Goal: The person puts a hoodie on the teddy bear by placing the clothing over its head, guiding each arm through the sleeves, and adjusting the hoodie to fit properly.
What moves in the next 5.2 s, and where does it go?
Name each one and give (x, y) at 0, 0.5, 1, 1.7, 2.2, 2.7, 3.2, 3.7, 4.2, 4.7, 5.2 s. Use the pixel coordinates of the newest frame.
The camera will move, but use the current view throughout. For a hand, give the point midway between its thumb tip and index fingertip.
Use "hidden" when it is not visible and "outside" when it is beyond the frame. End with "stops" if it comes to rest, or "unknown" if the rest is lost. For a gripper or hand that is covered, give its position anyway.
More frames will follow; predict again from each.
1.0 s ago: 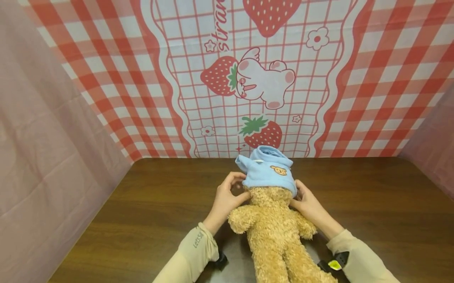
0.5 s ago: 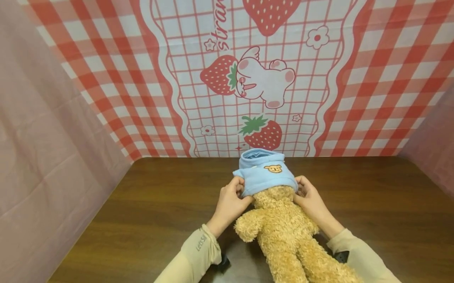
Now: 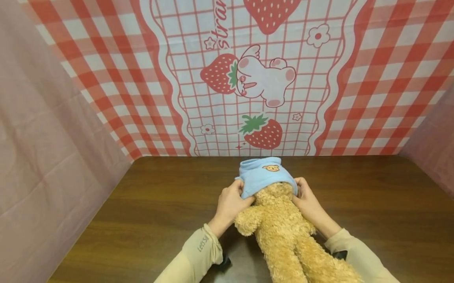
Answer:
tan teddy bear: (281, 226) (275, 222) (275, 224) (277, 225) (273, 230) (272, 231) (272, 234) (274, 234) (281, 238) stops
light blue toy hoodie: (265, 175) (266, 173) (265, 174) (261, 176) (258, 180) (257, 183) (259, 190) (261, 188) (270, 198) (270, 200) (269, 203)
left hand: (252, 195) (248, 192) (254, 187) (259, 184) (258, 186) (255, 188) (253, 189) (258, 191) (263, 201) (262, 202) (263, 205)
right hand: (293, 189) (294, 189) (292, 192) (283, 184) (281, 187) (279, 194) (277, 208) (277, 200) (278, 192) (279, 197) (281, 201)

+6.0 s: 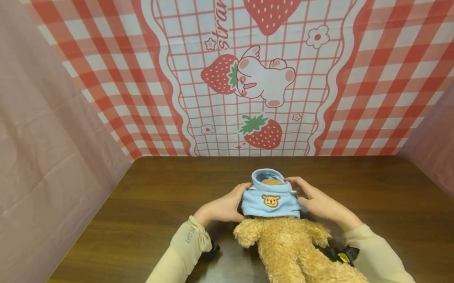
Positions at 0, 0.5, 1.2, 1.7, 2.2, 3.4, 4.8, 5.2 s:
tan teddy bear: (282, 237) (289, 239) (282, 236) (280, 236) (279, 236) (270, 237) stops
left hand: (254, 199) (258, 199) (253, 196) (250, 193) (260, 205) (253, 209) stops
right hand: (293, 187) (294, 196) (297, 200) (298, 201) (297, 203) (290, 200) (286, 202) (285, 202)

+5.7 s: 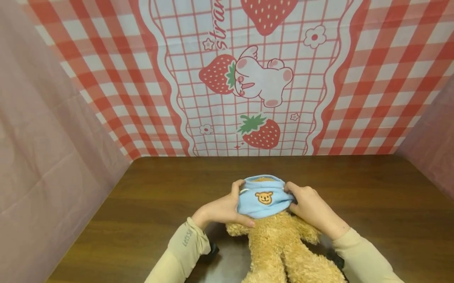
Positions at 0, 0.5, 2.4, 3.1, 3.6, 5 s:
tan teddy bear: (275, 234) (276, 235) (277, 232) (286, 238) (286, 240) (282, 240)
light blue toy hoodie: (264, 198) (265, 199) (269, 195) (271, 199) (271, 202) (271, 210)
left hand: (254, 201) (256, 204) (253, 186) (257, 195) (252, 198) (256, 201)
right hand: (291, 196) (292, 199) (293, 180) (287, 196) (283, 196) (293, 200)

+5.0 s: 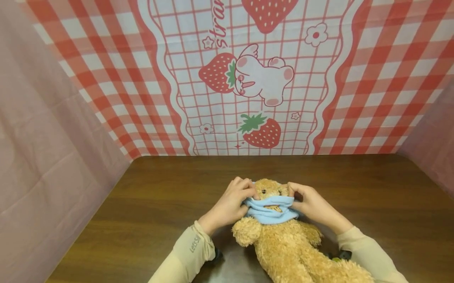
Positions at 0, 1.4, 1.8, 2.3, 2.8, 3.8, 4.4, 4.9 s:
tan teddy bear: (282, 241) (280, 238) (281, 238) (264, 237) (259, 241) (272, 248) (269, 242) (263, 239)
light blue toy hoodie: (272, 210) (267, 204) (268, 204) (262, 203) (261, 207) (267, 210) (266, 204) (265, 202)
left hand: (256, 201) (250, 195) (249, 196) (241, 192) (243, 189) (246, 193) (243, 194) (244, 190)
right hand: (294, 200) (289, 198) (291, 198) (284, 195) (282, 196) (284, 197) (290, 199) (289, 201)

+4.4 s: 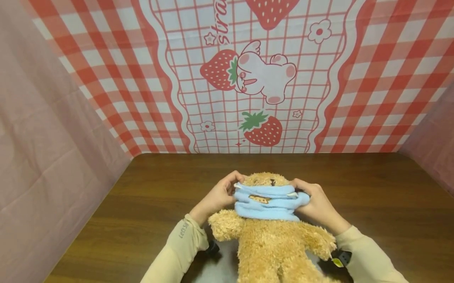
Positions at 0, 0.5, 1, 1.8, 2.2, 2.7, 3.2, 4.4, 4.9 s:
tan teddy bear: (270, 241) (264, 237) (290, 252) (289, 245) (285, 244) (278, 240) (273, 246) (272, 262) (281, 251)
light blue toy hoodie: (267, 202) (266, 200) (277, 218) (269, 205) (269, 205) (268, 206) (266, 210) (272, 227) (276, 217)
left hand: (244, 192) (246, 188) (256, 195) (246, 194) (246, 193) (250, 189) (250, 190) (256, 198) (258, 198)
right hand: (291, 197) (290, 200) (292, 193) (287, 203) (287, 204) (291, 198) (290, 198) (279, 206) (283, 193)

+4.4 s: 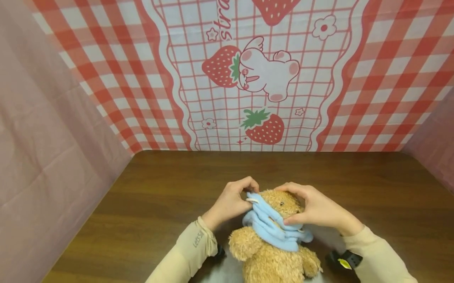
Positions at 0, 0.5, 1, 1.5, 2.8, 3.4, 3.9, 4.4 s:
tan teddy bear: (273, 261) (283, 250) (285, 240) (283, 238) (263, 259) (259, 252) stops
light blue toy hoodie: (273, 226) (278, 216) (277, 206) (276, 205) (263, 230) (261, 222) stops
left hand: (258, 197) (260, 197) (261, 189) (260, 192) (270, 197) (263, 198) (265, 199) (267, 198)
right hand: (280, 205) (285, 192) (288, 185) (286, 182) (271, 194) (277, 203) (280, 210) (287, 217)

